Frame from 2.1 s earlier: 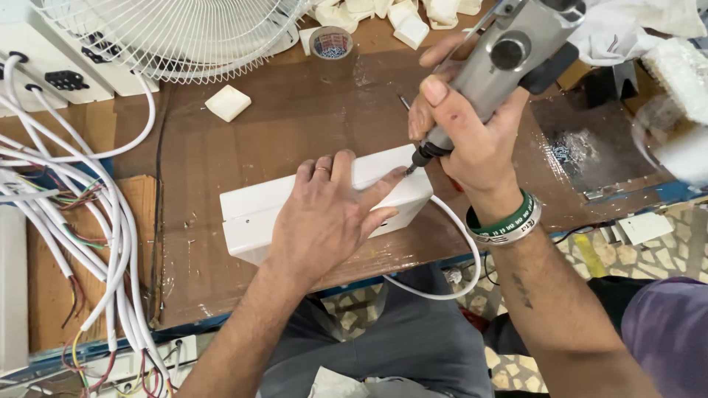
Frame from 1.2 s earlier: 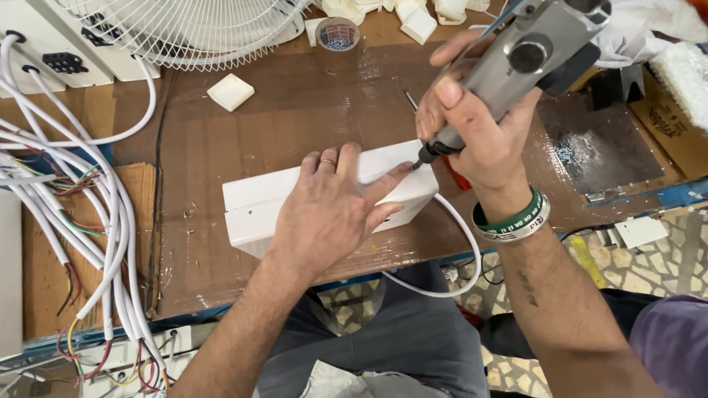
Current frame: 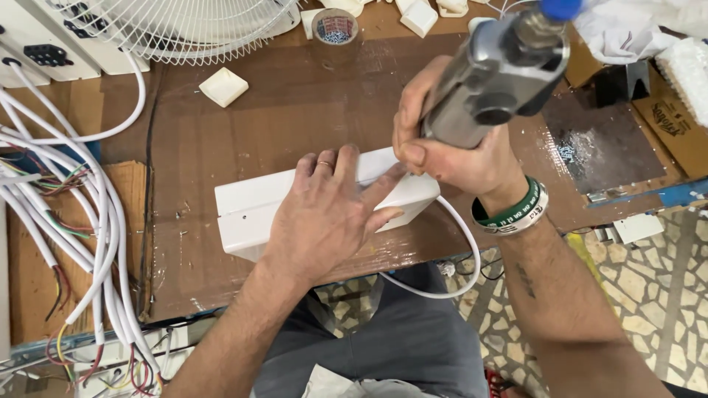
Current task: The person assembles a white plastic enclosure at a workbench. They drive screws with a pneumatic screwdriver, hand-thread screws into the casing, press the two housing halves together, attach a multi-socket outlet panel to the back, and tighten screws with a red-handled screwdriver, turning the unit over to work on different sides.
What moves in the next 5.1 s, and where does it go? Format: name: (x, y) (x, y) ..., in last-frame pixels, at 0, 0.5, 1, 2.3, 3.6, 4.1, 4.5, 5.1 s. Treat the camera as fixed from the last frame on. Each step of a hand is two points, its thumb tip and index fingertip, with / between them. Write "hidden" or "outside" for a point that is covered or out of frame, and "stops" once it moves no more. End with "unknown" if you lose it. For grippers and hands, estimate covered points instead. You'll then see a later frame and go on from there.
white plastic enclosure with cable: (326, 205) (333, 196) (314, 200) (300, 194) (302, 193) (295, 188) stops
silver pneumatic screwdriver: (487, 86) (471, 83) (469, 120) (448, 117) (434, 117) (445, 131) (438, 116) (429, 113)
small metal screw: hidden hidden (410, 168) (367, 168) stops
left hand: (397, 207)/(392, 160) (399, 205)/(398, 153) (223, 200)/(217, 166) (168, 204)/(230, 188) (171, 202)/(233, 188) (169, 194)/(230, 183) stops
right hand: (403, 153)/(415, 115) (413, 134)/(408, 81) (453, 116)/(434, 72) (442, 80)/(437, 67) (421, 102)/(407, 89) (438, 133)/(439, 133) (427, 95)/(435, 90) (408, 119)/(416, 129)

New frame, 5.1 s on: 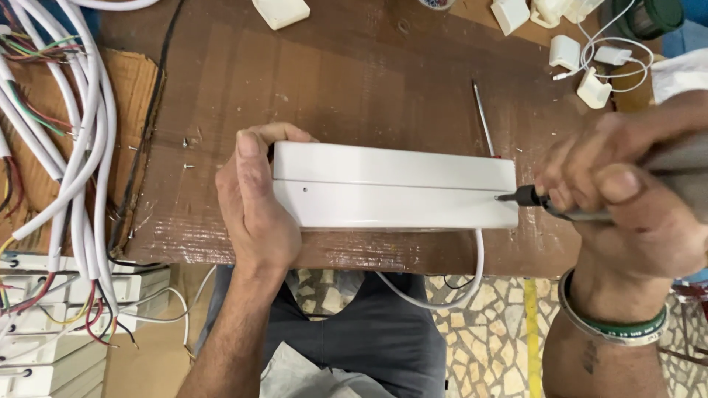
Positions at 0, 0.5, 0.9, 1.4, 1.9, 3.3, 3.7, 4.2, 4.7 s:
silver pneumatic screwdriver: (647, 186) (650, 185) (645, 189) (659, 193) outside hidden outside outside outside
small metal screw: (497, 199) (496, 198) (495, 197) (496, 200) (507, 198) (551, 196) (545, 200) stops
left hand: (244, 147)/(305, 142) (246, 145)/(306, 143) (244, 145)/(305, 146) (248, 145)/(305, 143) (250, 136)/(305, 139) (256, 118)/(306, 121) (277, 118)/(295, 109) (496, 193)/(483, 185) (496, 140)/(502, 139)
right hand: (610, 179)/(604, 191) (618, 173)/(625, 153) (642, 155)/(647, 144) (641, 153)/(656, 149) (623, 143)/(653, 126) (581, 147)/(624, 123) outside outside outside

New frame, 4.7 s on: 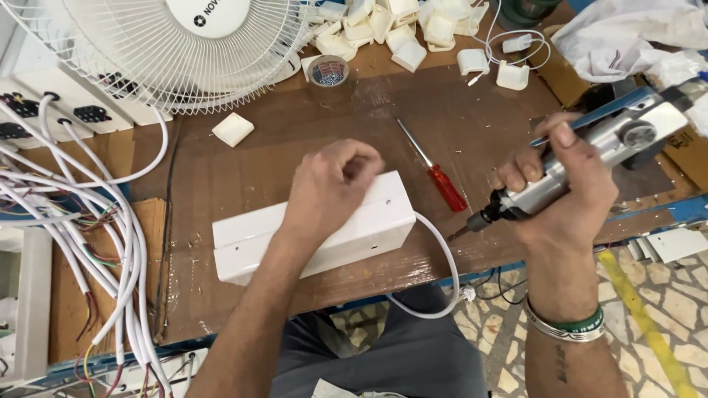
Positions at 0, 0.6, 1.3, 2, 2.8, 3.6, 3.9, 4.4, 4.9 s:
white plastic enclosure with cable: (314, 230) (309, 228) (294, 237) stops
silver pneumatic screwdriver: (575, 164) (481, 184) (479, 190) stops
red-handled screwdriver: (437, 175) (437, 175) (437, 161) (466, 267) (428, 269) (424, 266) (436, 260) (425, 273) (392, 270)
left hand: (374, 167)/(377, 164) (393, 197)/(377, 200) (328, 157)/(344, 150) (269, 156)/(255, 118) (259, 162)/(246, 123) (241, 167)/(241, 137) (245, 168)/(240, 137) (242, 167)/(243, 135) (237, 171)/(236, 136)
right hand: (562, 135)/(559, 128) (471, 201)/(494, 179) (433, 169)/(434, 159) (476, 267)/(456, 240) (449, 273)/(420, 258) (441, 267)/(413, 258) (455, 257)/(430, 249) (451, 266)/(419, 261) (422, 265)/(392, 273)

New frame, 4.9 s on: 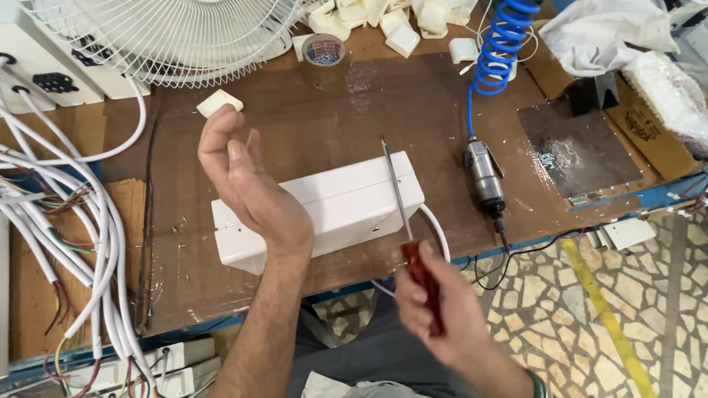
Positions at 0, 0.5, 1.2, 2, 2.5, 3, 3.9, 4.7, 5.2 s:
white plastic enclosure with cable: (320, 211) (320, 211) (320, 211) (320, 219) (314, 224) (319, 233) (323, 241) (327, 249) (335, 242)
red-handled screwdriver: (412, 248) (412, 250) (443, 140) (430, 176) (438, 180) stops
small metal screw: hidden hidden hidden hidden hidden (407, 206) hidden (422, 229) (471, 213)
left hand: (242, 151)/(240, 113) (243, 152)/(241, 117) (312, 146)/(321, 128) (399, 228)/(371, 172) (400, 231)/(372, 173) (408, 233)/(383, 186) (410, 252)/(388, 183) (415, 251)/(394, 194) (415, 248)/(399, 194)
right hand: (426, 248)/(397, 257) (414, 264)/(393, 267) (430, 158)/(439, 164) (431, 183)/(434, 177) (462, 145)/(461, 140) (422, 212)/(415, 202) (437, 215)/(433, 205) (433, 233)/(433, 226) (473, 227)/(479, 215)

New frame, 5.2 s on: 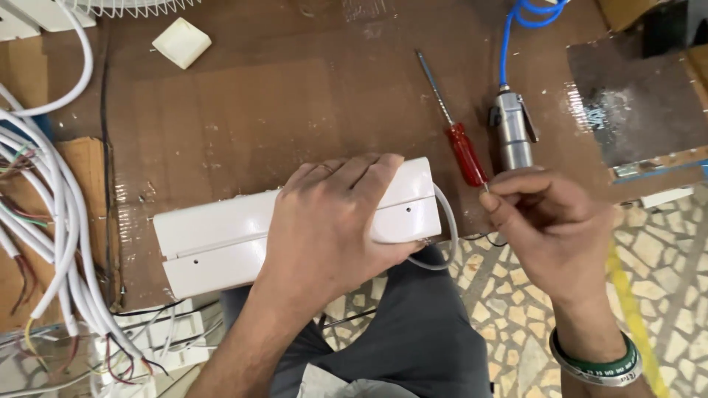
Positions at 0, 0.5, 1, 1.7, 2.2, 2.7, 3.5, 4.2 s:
white plastic enclosure with cable: (297, 229) (299, 223) (297, 234) (301, 233) (275, 231) (291, 224) stops
small metal screw: (486, 188) (489, 190) (431, 219) (417, 215) (420, 207) (423, 199) (398, 204) (405, 202)
left hand: (408, 231)/(394, 161) (409, 231)/(391, 156) (411, 242)/(396, 160) (401, 242)/(399, 173) (403, 239)/(381, 167) (397, 236)/(387, 157) (394, 234)/(387, 165) (392, 230)/(387, 161)
right hand: (485, 206)/(496, 191) (489, 209)/(502, 196) (439, 230)/(438, 228) (433, 230)/(434, 214) (436, 215)/(430, 204) (435, 215)/(428, 200) (421, 218)/(410, 212) (426, 215)/(420, 205)

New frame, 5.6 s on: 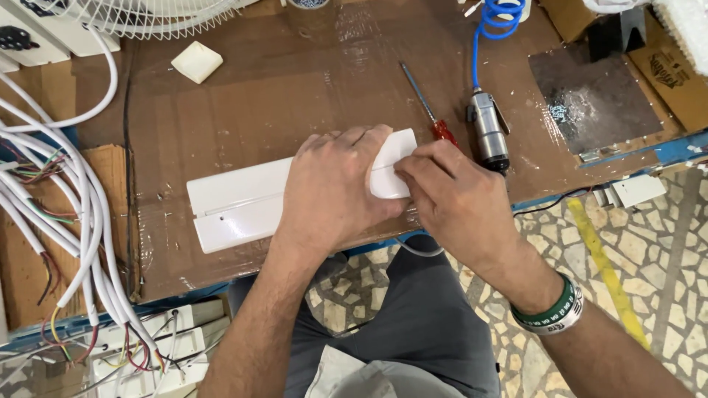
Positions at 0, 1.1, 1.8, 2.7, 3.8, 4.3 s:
red-handled screwdriver: (439, 127) (547, 54) (508, 86) (481, 75) (480, 71) (455, 95)
left hand: (390, 195)/(383, 139) (399, 199)/(378, 133) (400, 202)/(377, 130) (402, 199)/(376, 129) stops
right hand: (414, 179)/(402, 164) (600, 4)/outside outside/(574, 35) outside/(506, 17) (493, 73)/(502, 5) (502, 91)/(511, 86)

